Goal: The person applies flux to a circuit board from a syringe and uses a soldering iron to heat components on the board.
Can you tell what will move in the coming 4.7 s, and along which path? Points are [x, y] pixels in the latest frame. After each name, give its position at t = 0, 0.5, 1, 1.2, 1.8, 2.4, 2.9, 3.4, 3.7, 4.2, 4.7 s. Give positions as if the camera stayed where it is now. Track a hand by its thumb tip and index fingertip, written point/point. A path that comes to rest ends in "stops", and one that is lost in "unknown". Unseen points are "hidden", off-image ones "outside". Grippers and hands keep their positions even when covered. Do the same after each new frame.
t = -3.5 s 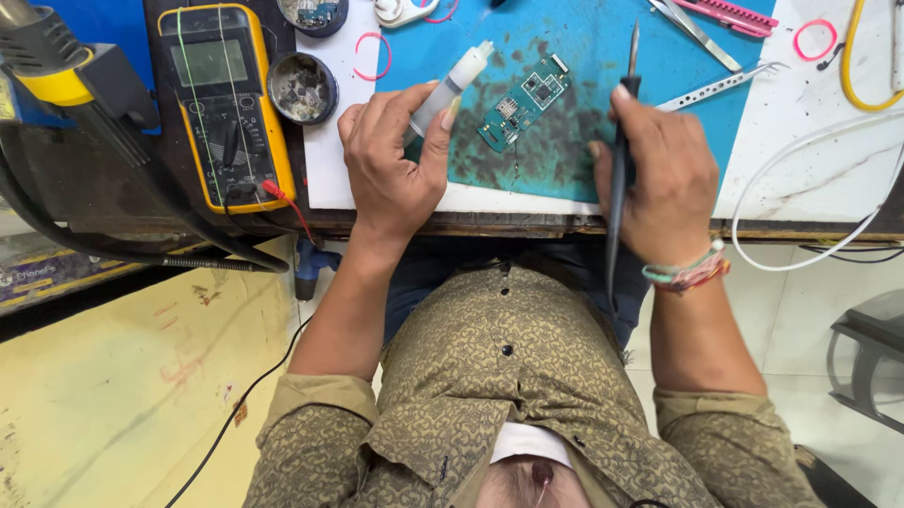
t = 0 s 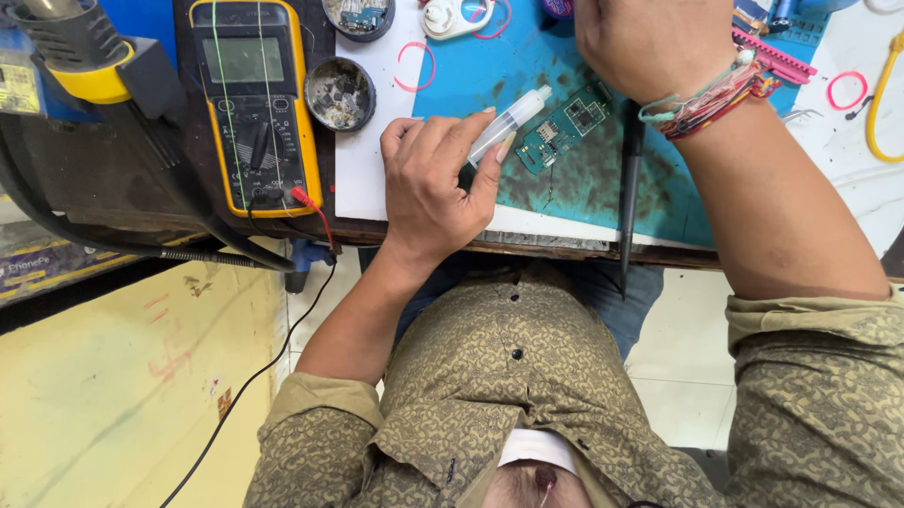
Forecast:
clear plastic flux syringe: [501, 130] [502, 129] [500, 126] [501, 126] [505, 134] [515, 141] [519, 144] [524, 151] [524, 151] [504, 134] [480, 96]
curved perforated metal tweezers: hidden hidden hidden hidden [745, 129] [837, 105] [763, 153] [660, 151] [660, 149] [667, 157] [612, 195]
left hand: [501, 149]/[491, 115] [501, 148]/[492, 114] [500, 148]/[492, 114] [502, 147]/[493, 114] [509, 151]/[503, 119] [519, 163]/[514, 128] [519, 164]/[517, 129] [523, 170]/[522, 135] [523, 172]/[523, 136] [509, 152]/[503, 116] [527, 181]/[527, 156]

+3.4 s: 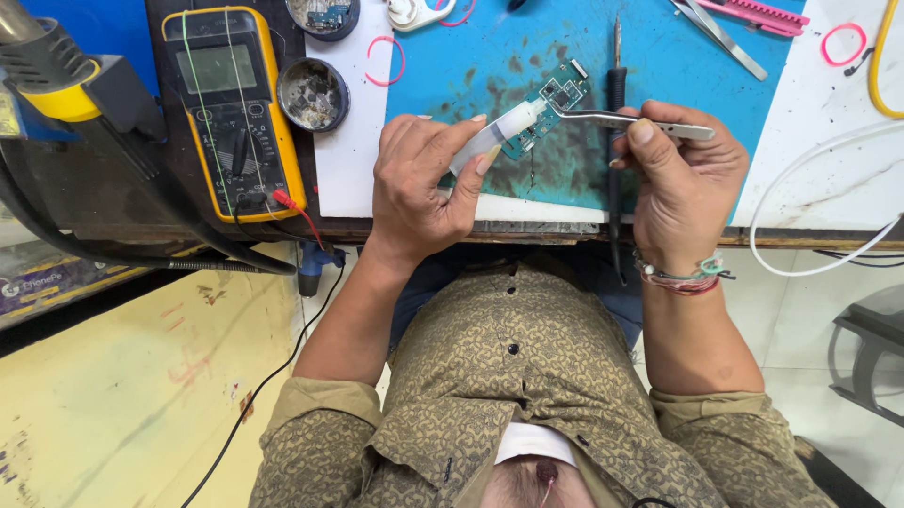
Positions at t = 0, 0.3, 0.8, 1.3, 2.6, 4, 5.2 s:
clear plastic flux syringe: [493, 137] [493, 137] [473, 122] [445, 87] stops
dark-handled soldering iron: [614, 140] [614, 140] [614, 140] [614, 140] [614, 140] [729, 178] [602, 234]
curved perforated metal tweezers: [633, 123] [632, 122] [640, 129] [585, 173] [581, 177] [742, 101] [742, 101]
left hand: [486, 155]/[480, 120] [487, 158]/[480, 121] [472, 139]/[461, 103] [497, 167]/[494, 142] [505, 168]/[493, 147] [501, 171]/[494, 151] [498, 173]/[494, 152]
right hand: [643, 125]/[652, 108] [640, 122]/[648, 110] [641, 132]/[655, 118] [573, 172]/[588, 170] [572, 175]/[582, 172] [722, 167]/[730, 146] [563, 201]/[579, 195]

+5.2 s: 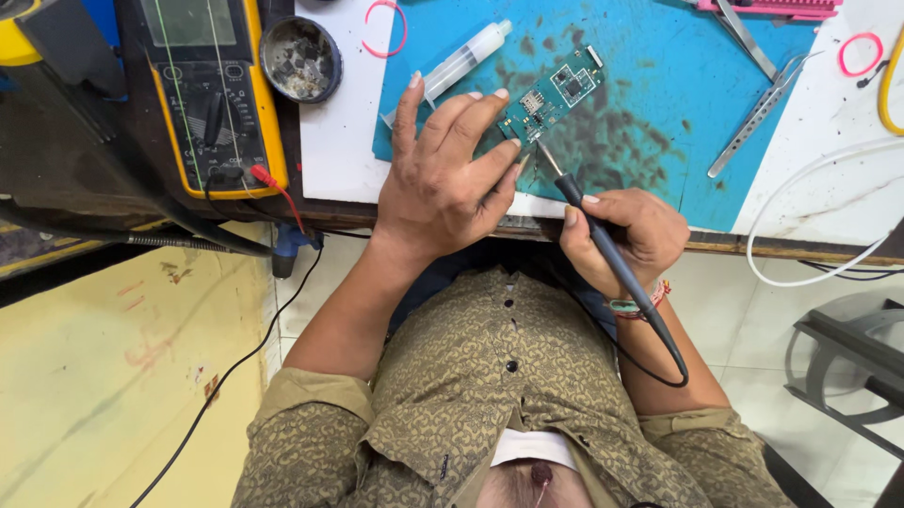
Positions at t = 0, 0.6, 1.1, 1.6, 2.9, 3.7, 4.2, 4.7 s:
dark-handled soldering iron: [600, 236] [597, 229] [596, 234] [592, 235] [595, 238] [592, 240] [595, 235] [604, 191]
left hand: [511, 170]/[509, 148] [513, 171]/[512, 148] [521, 168]/[513, 149] [520, 170]/[514, 149] [520, 172]/[513, 152] [520, 174]/[513, 154] [519, 172]/[513, 153] [522, 136]/[512, 117]
right hand: [574, 205]/[593, 200] [572, 205]/[591, 203] [573, 204]/[591, 204] [573, 205]/[589, 204] [575, 206]/[591, 204] [574, 208]/[590, 207] [575, 206]/[589, 205] [587, 163]/[602, 156]

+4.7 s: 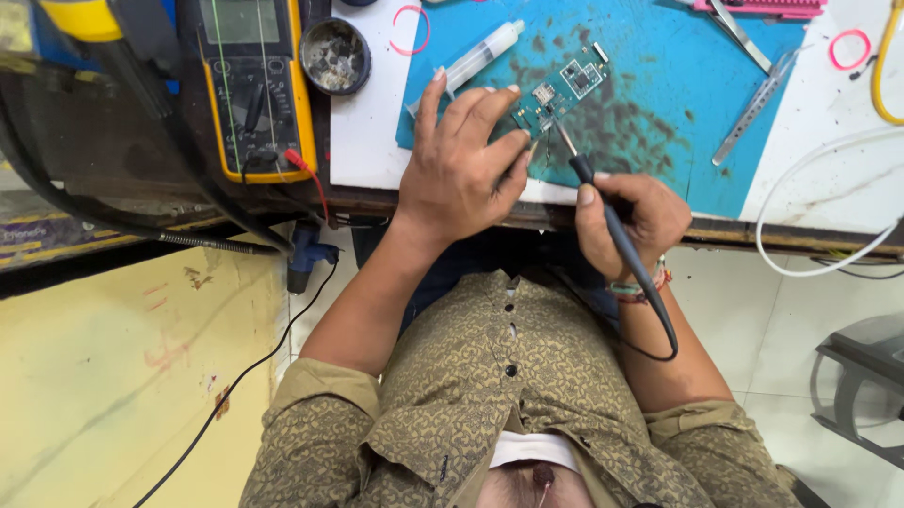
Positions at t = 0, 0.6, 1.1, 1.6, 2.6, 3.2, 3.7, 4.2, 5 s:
dark-handled soldering iron: [606, 212] [596, 155] [596, 219] [592, 239] stops
left hand: [526, 158]/[518, 139] [512, 115]/[504, 97] [517, 173]/[515, 147] [518, 191]/[518, 166] stops
right hand: [590, 184]/[604, 178] [572, 128]/[586, 121] [570, 190]/[586, 186] [566, 212]/[583, 207] [565, 208]/[582, 203] [566, 207]/[583, 202] [566, 206]/[581, 202] [566, 207]/[582, 203] [573, 204]/[589, 202]

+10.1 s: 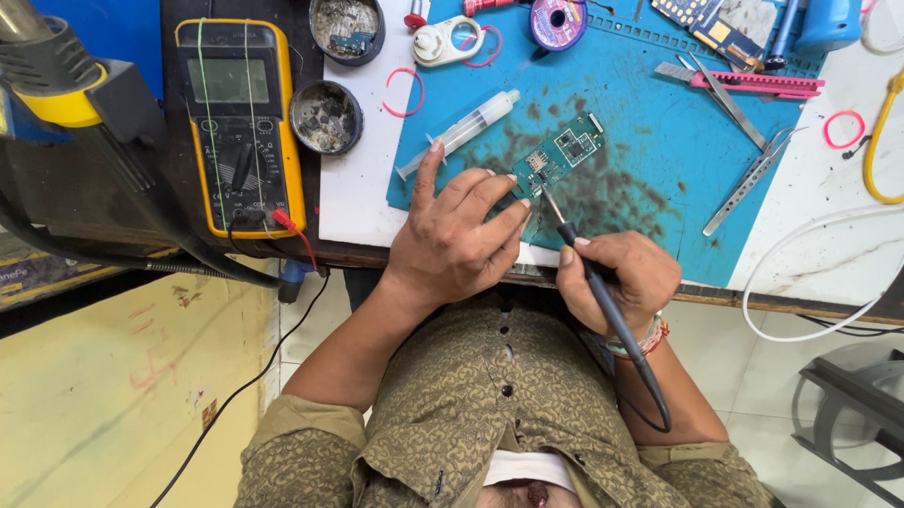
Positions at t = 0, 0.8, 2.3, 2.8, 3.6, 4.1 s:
dark-handled soldering iron: [592, 277] [577, 252] [604, 278] stops
left hand: [522, 230]/[522, 205] [515, 227]/[519, 175] [546, 224]/[544, 200] [549, 227]/[544, 202] stops
right hand: [567, 247]/[582, 246] [551, 224]/[564, 196] [582, 244]/[596, 242] stops

